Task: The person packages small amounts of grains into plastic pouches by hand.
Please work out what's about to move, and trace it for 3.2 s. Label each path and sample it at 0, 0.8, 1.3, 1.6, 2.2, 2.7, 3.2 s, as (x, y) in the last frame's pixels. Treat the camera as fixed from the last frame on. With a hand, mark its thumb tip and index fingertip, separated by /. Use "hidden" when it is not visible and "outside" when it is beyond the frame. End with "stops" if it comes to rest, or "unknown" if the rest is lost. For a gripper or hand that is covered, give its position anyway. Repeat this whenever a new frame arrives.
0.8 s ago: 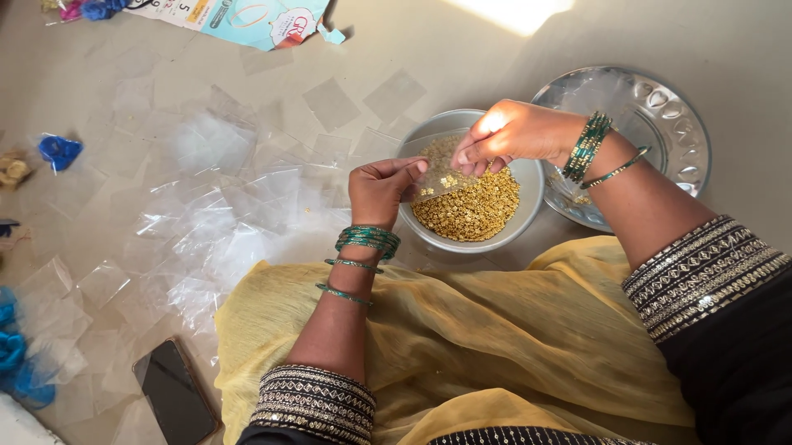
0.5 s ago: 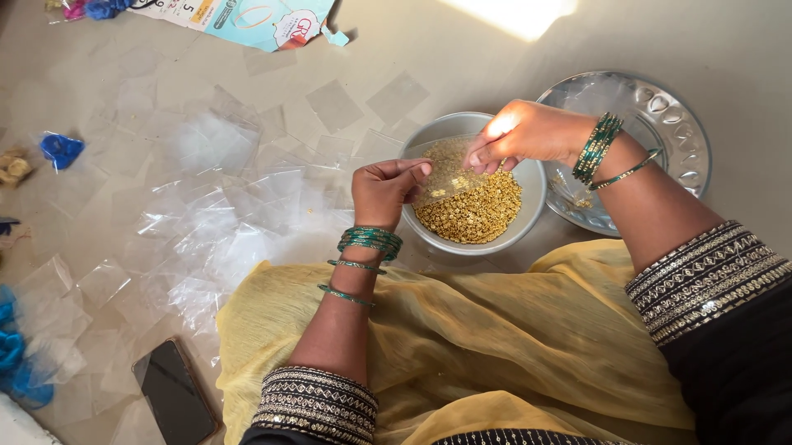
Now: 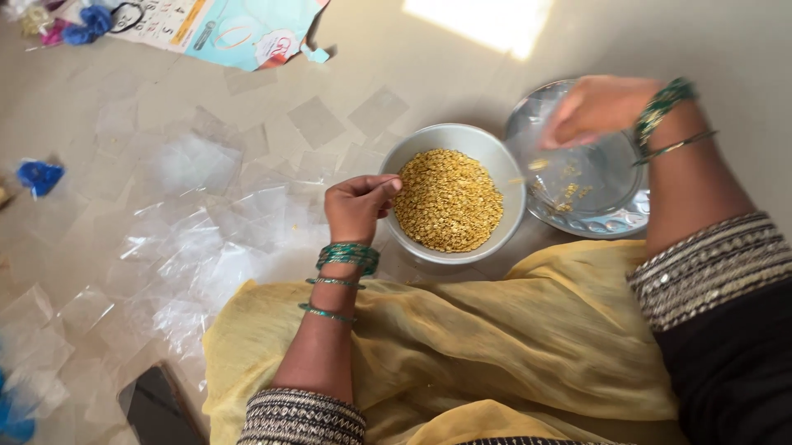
left hand: (394, 181)/(395, 179) (396, 179)/(397, 177) (375, 175)/(375, 173) (347, 156)/(348, 157) (318, 144)/(321, 146) (320, 145)/(324, 155) (393, 169)/(396, 189)
right hand: (548, 143)/(541, 145) (575, 200)/(581, 206) (537, 182)/(537, 187) (507, 138)/(521, 142) (327, 246)/(341, 195) (351, 242)/(359, 242) (428, 180)/(424, 179)

